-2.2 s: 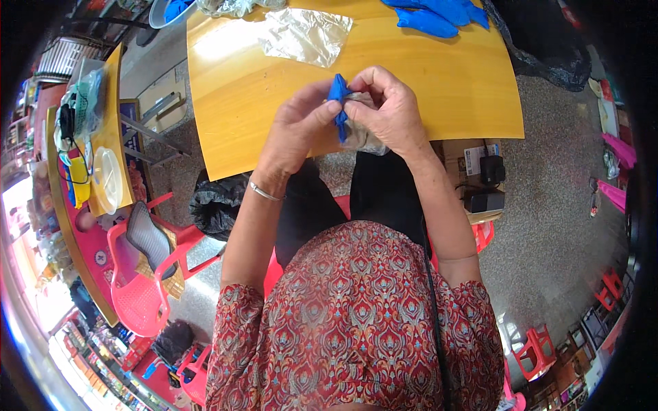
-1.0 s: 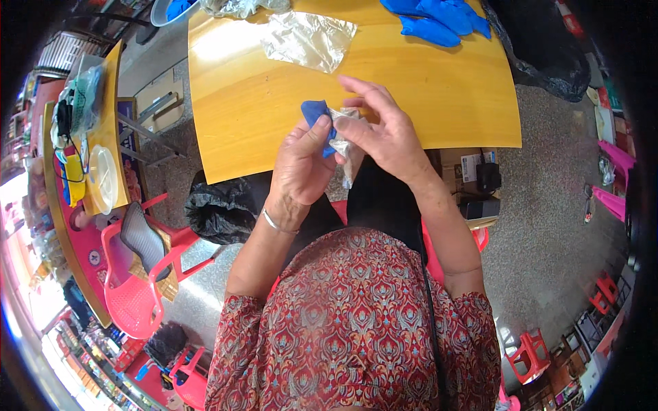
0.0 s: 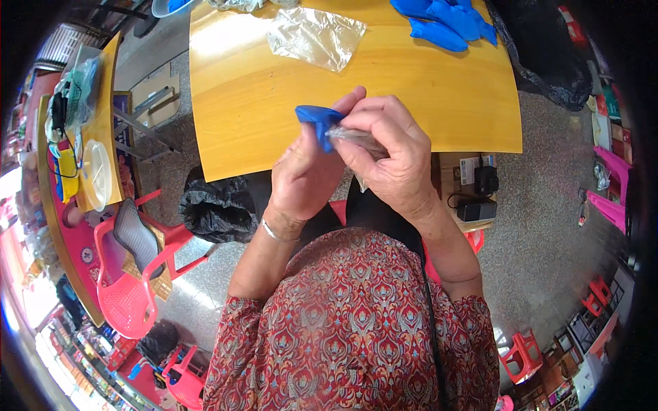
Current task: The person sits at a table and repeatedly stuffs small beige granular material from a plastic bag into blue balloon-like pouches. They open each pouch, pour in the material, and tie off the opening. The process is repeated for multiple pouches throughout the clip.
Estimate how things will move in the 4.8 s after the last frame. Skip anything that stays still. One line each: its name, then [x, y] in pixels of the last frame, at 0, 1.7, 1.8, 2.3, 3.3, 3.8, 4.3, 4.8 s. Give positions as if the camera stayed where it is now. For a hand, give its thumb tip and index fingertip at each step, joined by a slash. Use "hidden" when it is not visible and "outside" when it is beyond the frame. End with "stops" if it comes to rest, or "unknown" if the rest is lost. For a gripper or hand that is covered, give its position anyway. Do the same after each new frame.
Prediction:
blue fabric pouch: [320, 121] [330, 93] [327, 95] [334, 104] [329, 92] [321, 99] [326, 107] [336, 106]
small plastic bag of beige granules: [360, 144] [353, 123] [347, 129] [362, 134] [352, 116] [336, 132] [344, 146] [345, 146]
left hand: [299, 118]/[353, 94] [328, 113]/[325, 113] [326, 115]/[326, 117] [337, 133]/[329, 133] [338, 118]/[328, 115] [315, 118]/[316, 116] [332, 129]/[326, 121] [342, 134]/[330, 125]
right hand: [339, 142]/[346, 124] [356, 122]/[352, 101] [350, 122]/[343, 110] [345, 118]/[348, 108] [356, 110]/[357, 89] [334, 132]/[329, 114] [344, 130]/[338, 108] [355, 137]/[342, 111]

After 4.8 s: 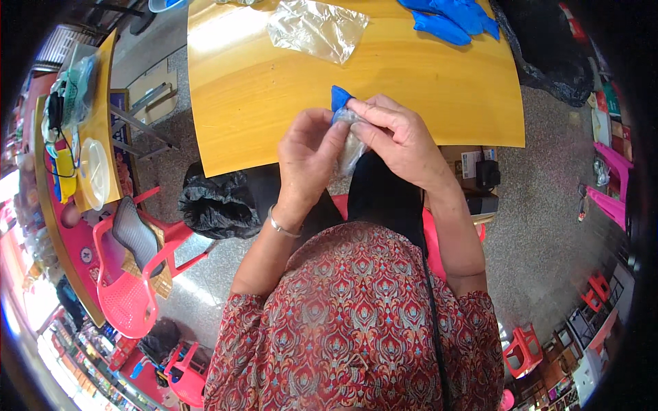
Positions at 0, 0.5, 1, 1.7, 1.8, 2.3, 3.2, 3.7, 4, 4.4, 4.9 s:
blue fabric pouch: [340, 99] [331, 106] [334, 116] [336, 110] [331, 110] [315, 105] [322, 114] [319, 110] [332, 102] [311, 107] [318, 115]
small plastic bag of beige granules: [350, 139] [342, 148] [351, 157] [348, 146] [345, 146] [332, 130] [325, 144] [322, 136] [341, 132] [339, 137] [351, 123]
left hand: [346, 127]/[334, 118] [336, 130]/[327, 123] [336, 142]/[326, 137] [342, 130]/[329, 117] [339, 130]/[326, 117] [320, 116]/[314, 111] [326, 125]/[313, 121] [329, 114]/[317, 122] [314, 114]/[321, 117] [325, 118]/[320, 105] [307, 120]/[326, 111]
right hand: [360, 130]/[346, 103] [350, 134]/[336, 117] [343, 133]/[338, 112] [347, 111]/[353, 118] [347, 112]/[350, 117] [346, 125]/[344, 120] [340, 130]/[346, 127] [337, 133]/[343, 117] [347, 119]/[347, 95] [327, 153]/[330, 117] [331, 120]/[329, 105]

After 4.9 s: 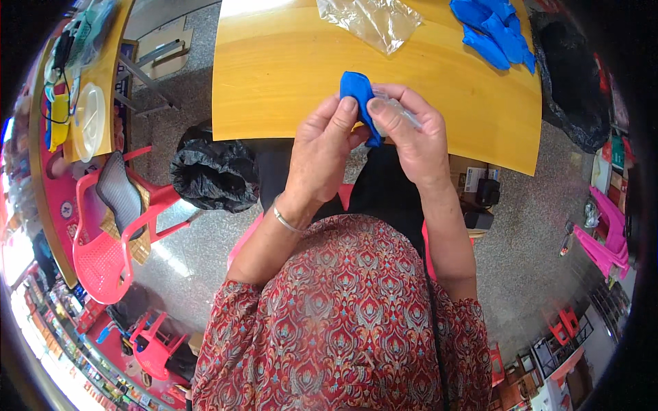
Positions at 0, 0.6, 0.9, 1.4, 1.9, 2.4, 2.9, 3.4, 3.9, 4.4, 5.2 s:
blue fabric pouch: [359, 98] [363, 119] [358, 126] [378, 90] [371, 74] [366, 74] [358, 68] [344, 68] [346, 81] [356, 93] [351, 124]
small plastic bag of beige granules: [392, 114] [385, 127] [379, 128] [388, 109] [377, 96] [380, 92] [368, 84] [355, 77] [370, 86] [384, 99] [380, 140]
left hand: [348, 100]/[366, 96] [347, 96]/[359, 95] [354, 106]/[361, 108] [374, 123]/[365, 100] [359, 106]/[358, 92] [352, 101]/[351, 93] [352, 101]/[351, 95] [330, 73]/[314, 49] [353, 85]/[342, 68] [363, 107]/[358, 70] [326, 130]/[369, 85]
right hand: [374, 106]/[371, 91] [381, 104]/[372, 93] [369, 116]/[370, 90] [391, 89]/[395, 85] [385, 81]/[390, 66] [375, 111]/[373, 88] [367, 87]/[370, 79] [350, 85]/[354, 69] [366, 92]/[358, 70] [380, 108]/[388, 81] [381, 146]/[396, 109]

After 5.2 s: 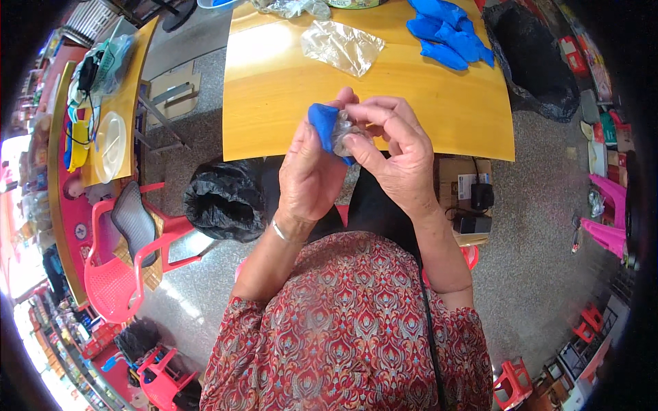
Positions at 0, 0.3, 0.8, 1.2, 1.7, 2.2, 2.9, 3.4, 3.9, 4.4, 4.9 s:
blue fabric pouch: [324, 124] [331, 129] [339, 111] [333, 104] [316, 103] [319, 108] [332, 118] [347, 114] [343, 111] [324, 112] [331, 129]
small plastic bag of beige granules: [347, 134] [355, 134] [360, 120] [346, 121] [333, 122] [342, 131] [357, 128] [359, 136] [358, 121] [337, 131] [353, 126]
left hand: [304, 127]/[336, 96] [311, 127]/[333, 91] [342, 137]/[328, 128] [332, 128]/[327, 127] [321, 129]/[317, 130] [319, 126]/[318, 129] [337, 143]/[333, 137] [336, 125]/[339, 107] [348, 131]/[347, 115] [322, 127]/[317, 117] [332, 138]/[325, 125]
right hand: [349, 139]/[355, 108] [349, 142]/[353, 116] [353, 125]/[360, 113] [351, 128]/[353, 116] [342, 136]/[329, 115] [341, 137]/[332, 117] [347, 126]/[345, 102] [348, 124]/[351, 112] [347, 112]/[353, 104] [336, 149]/[328, 105] [352, 122]/[349, 106]

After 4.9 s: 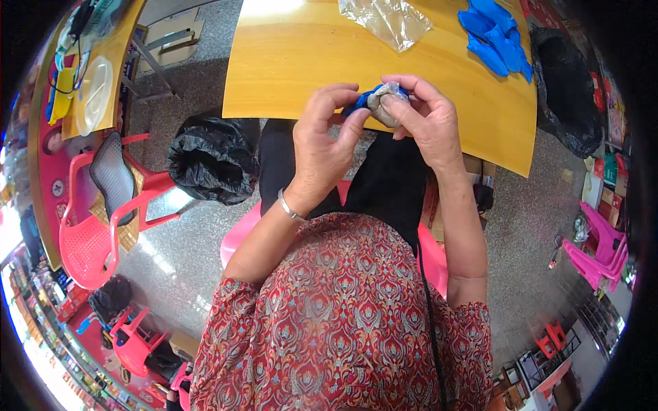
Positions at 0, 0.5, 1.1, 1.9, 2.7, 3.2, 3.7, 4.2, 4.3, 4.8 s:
blue fabric pouch: [362, 102] [355, 98] [362, 89] [369, 83] [364, 80] [363, 81] [364, 87] [369, 86] [367, 85] [360, 70]
small plastic bag of beige granules: [387, 105] [376, 94] [376, 97] [381, 96] [385, 86] [378, 88] [381, 85] [386, 80] [386, 79] [376, 72]
left hand: [361, 112]/[356, 96] [352, 104]/[351, 94] [347, 104]/[347, 97] [355, 106]/[357, 98] [354, 113]/[366, 92] [358, 112]/[360, 97] [355, 106]/[357, 99] [366, 92]/[361, 86] [361, 88]/[356, 83] [365, 94]/[351, 71]
right hand: [389, 100]/[385, 81] [378, 94]/[380, 77] [376, 105]/[373, 86] [381, 99]/[381, 86] [383, 89]/[378, 73] [379, 105]/[375, 87] [386, 97]/[379, 87] [390, 95]/[382, 83] [389, 95]/[382, 83] [369, 82]/[370, 69]

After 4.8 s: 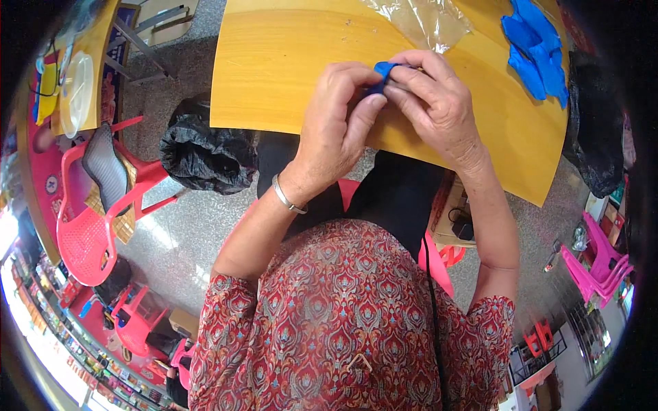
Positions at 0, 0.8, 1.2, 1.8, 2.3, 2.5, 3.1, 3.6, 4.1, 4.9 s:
blue fabric pouch: [381, 76] [358, 77] [345, 87] [351, 97] [342, 115] [338, 116] [344, 89] [356, 96] [356, 103] [371, 100]
small plastic bag of beige granules: [401, 80] [389, 110] [375, 125] [388, 136] [374, 144] [372, 144] [383, 131] [387, 129] [392, 126] [393, 119]
left hand: [385, 108]/[370, 77] [342, 107]/[362, 94] [331, 108]/[350, 104] [343, 117]/[362, 90] [299, 100]/[344, 79] [291, 104]/[340, 71] [329, 111]/[345, 63] [357, 140]/[368, 97] [368, 144]/[367, 106] [379, 143]/[358, 100]
right hand: [391, 91]/[393, 75] [381, 128]/[383, 90] [374, 146]/[383, 99] [377, 156]/[382, 131] [379, 162]/[368, 146] [378, 156]/[370, 142] [369, 149]/[370, 111] [390, 144]/[374, 96] [380, 127]/[376, 96] [372, 116]/[382, 100]

